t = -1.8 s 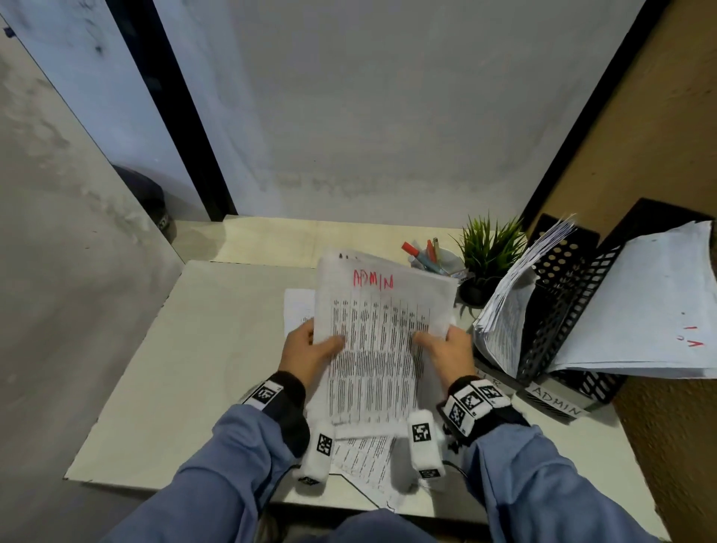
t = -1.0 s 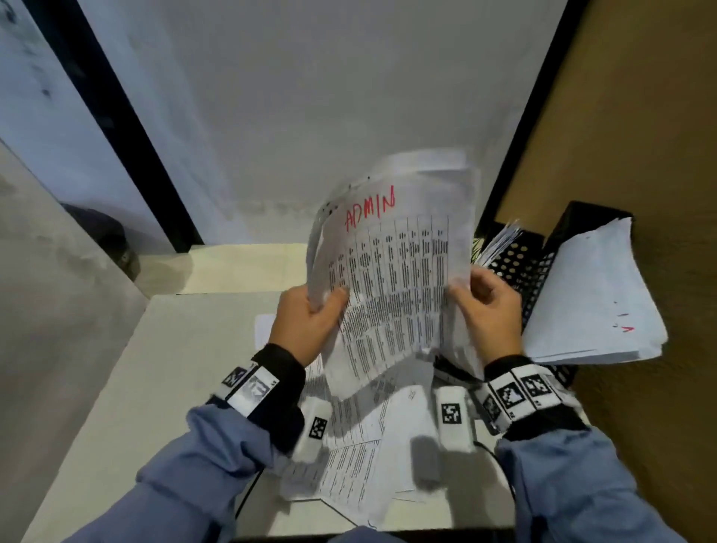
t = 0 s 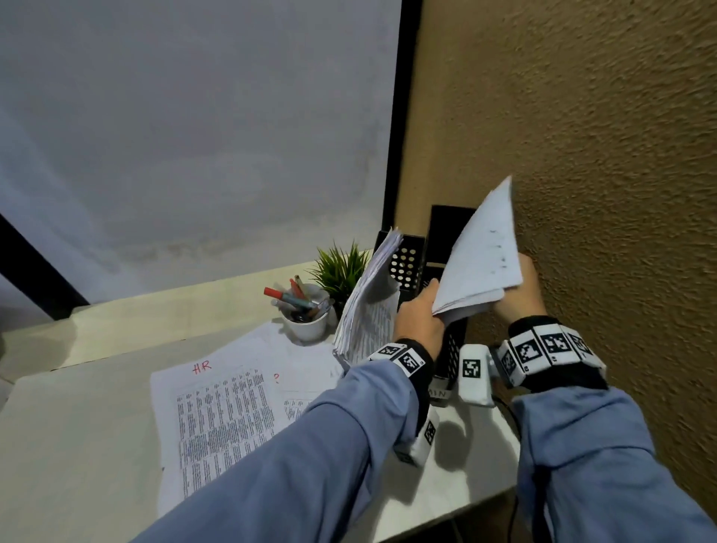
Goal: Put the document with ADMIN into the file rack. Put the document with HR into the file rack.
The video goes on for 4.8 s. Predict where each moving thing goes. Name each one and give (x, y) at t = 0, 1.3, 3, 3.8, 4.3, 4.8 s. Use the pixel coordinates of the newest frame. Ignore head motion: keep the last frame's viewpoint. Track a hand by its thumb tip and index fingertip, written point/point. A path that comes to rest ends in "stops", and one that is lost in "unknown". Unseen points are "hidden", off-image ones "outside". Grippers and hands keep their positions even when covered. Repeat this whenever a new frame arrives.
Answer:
papers marked ADMIN in red: (476, 269) (453, 306) stops
papers marked HR in red: (218, 425) (218, 425) (250, 409) (252, 460) (253, 449) (243, 422)
left hand: (426, 315)/(437, 281) (215, 445)/(179, 454) (203, 430)/(210, 424) (186, 451)/(173, 437) (168, 481)/(189, 466) (185, 408)/(201, 416)
right hand: (491, 272)/(484, 267) (305, 430)/(314, 427) (318, 414)/(315, 410) (312, 436)/(304, 408) (316, 431)/(310, 424) (278, 407)/(280, 396)

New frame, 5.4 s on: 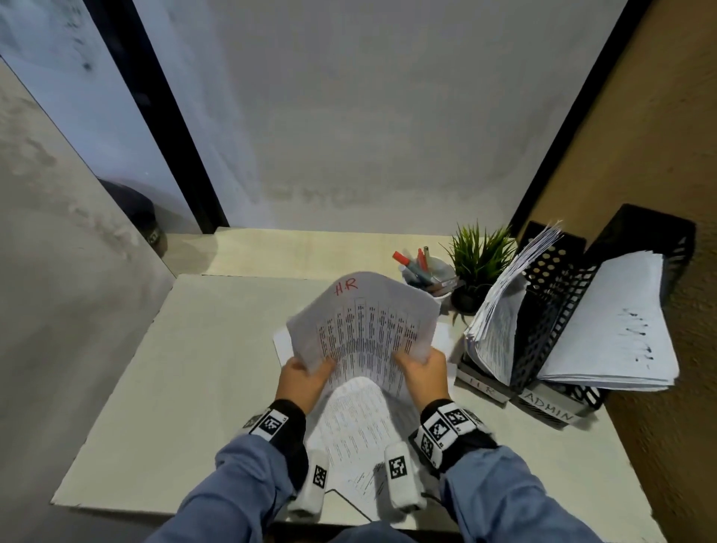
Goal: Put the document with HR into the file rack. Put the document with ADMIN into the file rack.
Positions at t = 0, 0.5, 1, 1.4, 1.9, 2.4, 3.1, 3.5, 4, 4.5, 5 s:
papers marked HR in red: (363, 336) (420, 247) (531, 269) (504, 303) (495, 305) (495, 305) hidden hidden hidden hidden hidden
papers marked ADMIN in black: (353, 420) (353, 420) (353, 420) (353, 420) (353, 420) (353, 420) (382, 410) (388, 418) (389, 420) (381, 408) (381, 426)
left hand: (340, 357)/(328, 358) (385, 249)/(390, 242) (519, 247)/(523, 239) (513, 293)/(504, 289) (402, 287)/(396, 303) (304, 381)/(286, 374) (313, 389)/(328, 386) (332, 389)/(334, 390) (344, 386)/(342, 384) (317, 377)/(324, 371) (305, 386)/(314, 375)
right hand: (394, 354)/(394, 358) (480, 302)/(526, 299) (555, 266)/(546, 267) (522, 308)/(523, 303) (439, 311)/(429, 305) (403, 405)/(412, 399) (434, 390)/(424, 387) (419, 408)/(426, 409) (425, 412)/(427, 411) (421, 395)/(430, 385) (430, 390)/(422, 387)

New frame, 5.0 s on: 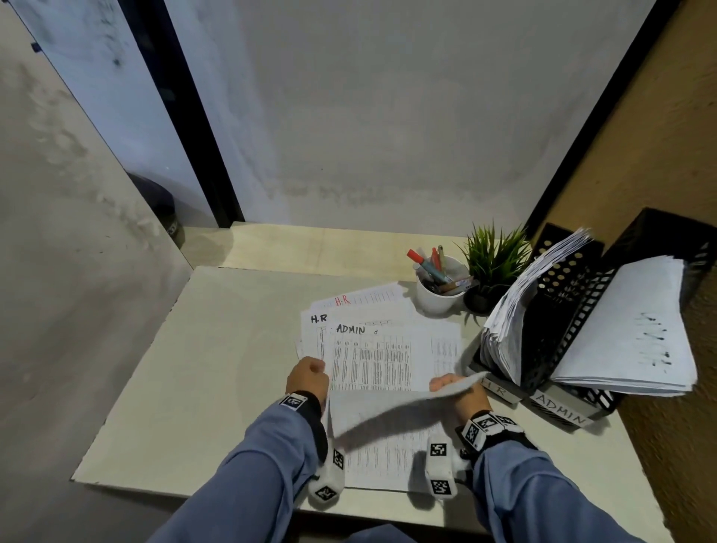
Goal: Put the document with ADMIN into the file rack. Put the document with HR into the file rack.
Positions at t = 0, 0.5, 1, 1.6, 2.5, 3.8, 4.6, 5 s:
papers marked ADMIN in black: (392, 420) (392, 417) (390, 398) (393, 313) (681, 251) (644, 311) (641, 323) (641, 323)
papers marked H.R in black: (314, 336) (314, 336) (314, 336) (314, 336) (314, 336) (314, 336) (314, 336) (370, 371)
left hand: (317, 378)/(327, 368) (338, 383)/(337, 382) (330, 377)/(331, 378) (351, 310)/(342, 295) (588, 274)/(619, 293) (585, 368)/(578, 364) (336, 378)/(315, 363) (327, 378)/(319, 371)
right hand: (441, 388)/(434, 384) (445, 391)/(432, 383) (444, 395)/(440, 388) (433, 318)/(435, 310) (650, 340)/(677, 365) (681, 331)/(683, 327) (428, 378)/(423, 365) (426, 403)/(433, 386)

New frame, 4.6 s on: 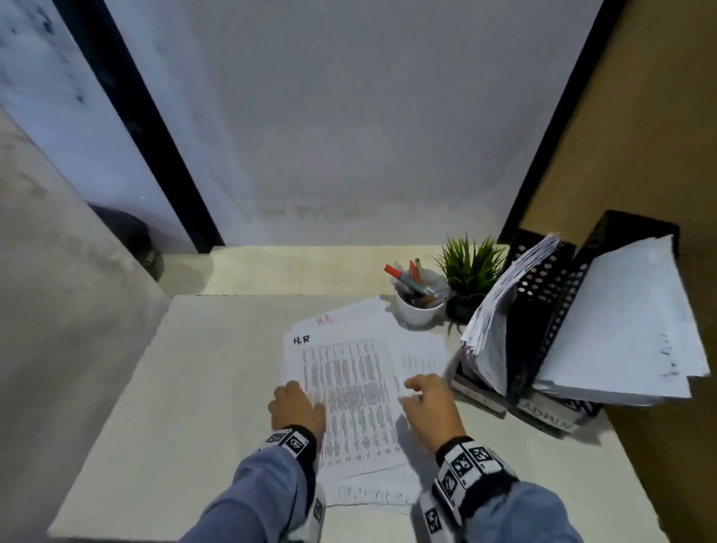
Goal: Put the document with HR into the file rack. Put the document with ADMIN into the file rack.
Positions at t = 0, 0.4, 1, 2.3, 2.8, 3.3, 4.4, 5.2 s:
papers marked H.R in black: (347, 397) (344, 400) (356, 408) (373, 423) (372, 384) (363, 364) (527, 282) (482, 318)
left hand: (318, 403)/(297, 388) (309, 403)/(301, 396) (300, 417)/(315, 416) (306, 402)/(324, 398) (338, 376)/(335, 372) (331, 378)/(333, 374) (508, 278)/(501, 278) (338, 373)/(328, 370)
right hand: (410, 396)/(405, 382) (412, 421)/(419, 402) (409, 406)/(422, 384) unknown

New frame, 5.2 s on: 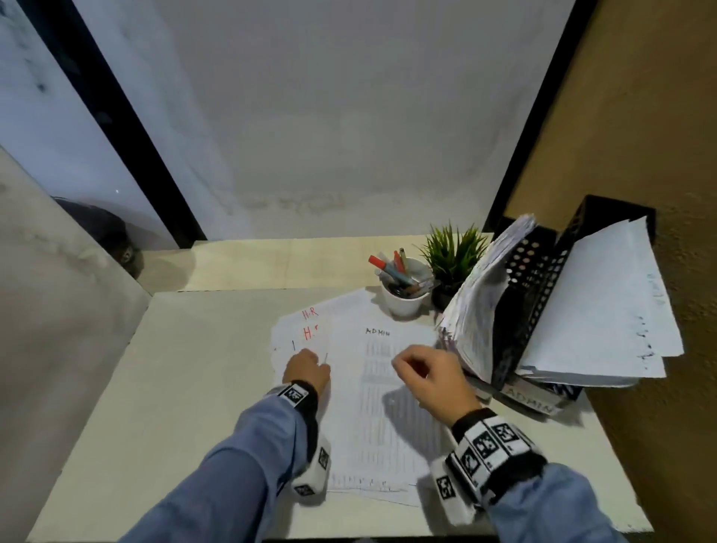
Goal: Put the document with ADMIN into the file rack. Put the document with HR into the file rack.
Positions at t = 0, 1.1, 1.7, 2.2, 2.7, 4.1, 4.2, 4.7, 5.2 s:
papers marked ADMIN in black: (381, 403) (362, 442) (356, 414) (334, 332) (388, 320) (596, 291) (596, 289) (595, 310) (595, 310)
left hand: (324, 366)/(314, 363) (279, 396)/(283, 386) (300, 402)/(303, 404) (307, 347)/(295, 329) (349, 319)/(348, 330) (576, 364)/(563, 334) (574, 365)/(558, 331) (363, 369)/(362, 367) (310, 403)/(278, 401)
right hand: (398, 361)/(395, 372) (431, 417)/(422, 405) (410, 402)/(411, 383) (393, 336)/(395, 321) (443, 314)/(439, 300) (615, 312)/(612, 305) (610, 311)/(618, 303) (433, 331)/(432, 330) (396, 416)/(400, 402)

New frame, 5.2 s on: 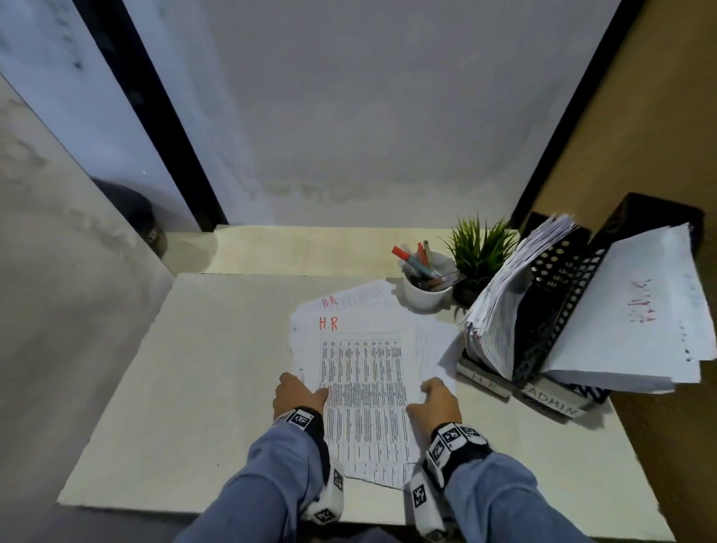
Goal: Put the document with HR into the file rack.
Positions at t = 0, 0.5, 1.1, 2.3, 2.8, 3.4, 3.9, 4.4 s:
papers marked HR in red: (364, 397) (368, 380) (373, 372) (382, 411) (373, 404) (378, 427) (380, 414) (376, 402)
left hand: (329, 390)/(297, 385) (309, 388)/(319, 384) (332, 392)/(323, 367) (311, 370)/(291, 365) (301, 395)/(315, 385) (310, 368)/(305, 374) (306, 380)/(318, 376) (309, 385)/(306, 389)
right hand: (414, 407)/(418, 394) (434, 402)/(410, 377) (410, 403)/(408, 375) (408, 392)/(410, 386) (417, 384)/(414, 373) (426, 387)/(418, 388) (435, 389)/(431, 384) (433, 388)/(428, 386)

